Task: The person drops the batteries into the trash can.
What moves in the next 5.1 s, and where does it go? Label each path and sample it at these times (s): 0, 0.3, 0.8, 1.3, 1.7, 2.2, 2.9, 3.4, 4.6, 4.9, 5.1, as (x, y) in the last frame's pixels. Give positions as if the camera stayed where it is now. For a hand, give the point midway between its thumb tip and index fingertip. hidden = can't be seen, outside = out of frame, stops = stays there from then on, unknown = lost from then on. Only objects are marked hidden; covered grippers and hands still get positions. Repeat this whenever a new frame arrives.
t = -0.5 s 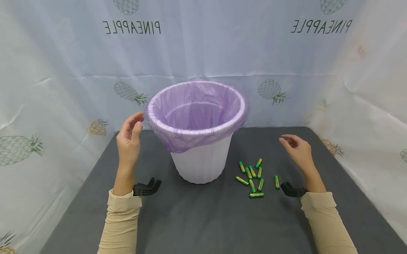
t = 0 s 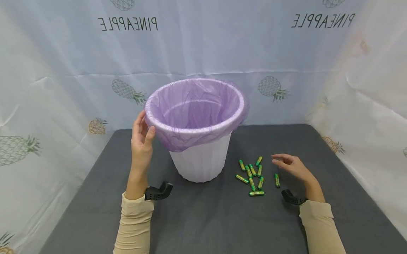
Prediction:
green and yellow battery: (277, 180) (277, 180) (276, 180) (276, 179) (276, 178) (274, 173) (270, 154) (269, 136) (242, 109) (238, 113) hidden
left hand: (147, 119) (150, 119) (149, 118) (153, 121) (154, 121) (157, 122) (150, 125) (150, 125) (148, 122) stops
right hand: (276, 161) (276, 173) (278, 179) (279, 182) (279, 181) (277, 176) (273, 156) (273, 137) (246, 110) stops

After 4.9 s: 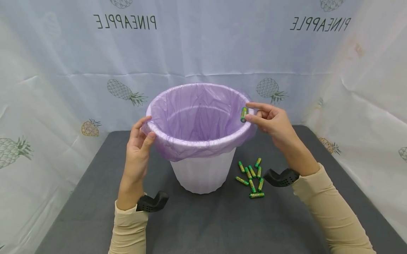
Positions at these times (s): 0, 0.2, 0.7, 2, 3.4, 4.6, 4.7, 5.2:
green and yellow battery: (258, 162) (258, 162) (258, 162) (258, 162) (258, 162) (258, 154) (257, 153) (259, 142)
right hand: (248, 111) (251, 111) (265, 125) (260, 154) (258, 164) (258, 155) (257, 154) (260, 143)

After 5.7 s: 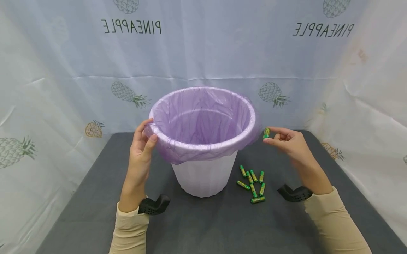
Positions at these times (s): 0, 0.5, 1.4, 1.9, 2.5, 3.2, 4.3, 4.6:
green and yellow battery: (266, 133) (269, 122) (251, 115) (247, 115) hidden hidden hidden hidden
right hand: (267, 135) (270, 125) (253, 117) (249, 117) (251, 116) (263, 128) (269, 154) (267, 157)

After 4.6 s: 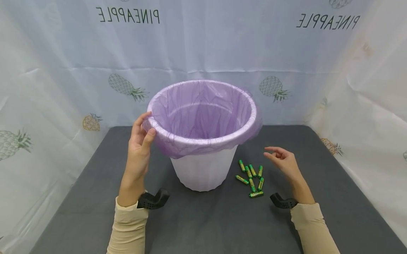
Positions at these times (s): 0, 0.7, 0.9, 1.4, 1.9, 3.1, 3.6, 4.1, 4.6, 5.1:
green and yellow battery: (260, 171) (260, 171) (260, 171) (260, 171) (261, 170) (262, 168) (262, 167) (262, 164) (261, 157) (261, 149)
right hand: (267, 153) (264, 165) (264, 167) (263, 169) (262, 171) (262, 171) (263, 169) (263, 166) (262, 159) (263, 151)

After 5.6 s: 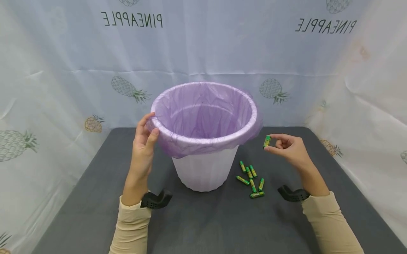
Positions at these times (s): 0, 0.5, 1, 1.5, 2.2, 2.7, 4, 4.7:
green and yellow battery: (267, 141) (268, 136) (272, 127) (270, 119) (257, 114) (250, 113) hidden hidden
right hand: (269, 144) (271, 138) (274, 129) (272, 120) (260, 115) (253, 114) (261, 147) (262, 165)

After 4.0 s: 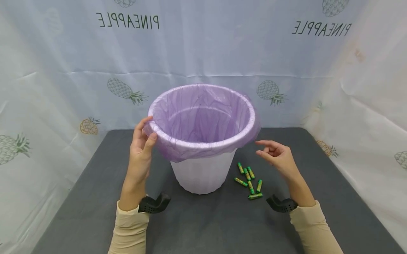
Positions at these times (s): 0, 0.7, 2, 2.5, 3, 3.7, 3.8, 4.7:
green and yellow battery: (259, 186) (259, 186) (259, 185) (257, 184) (257, 181) (257, 173) (257, 170) (263, 157)
right hand: (259, 149) (260, 167) (262, 186) (263, 186) (263, 183) (264, 175) (264, 174) (271, 160)

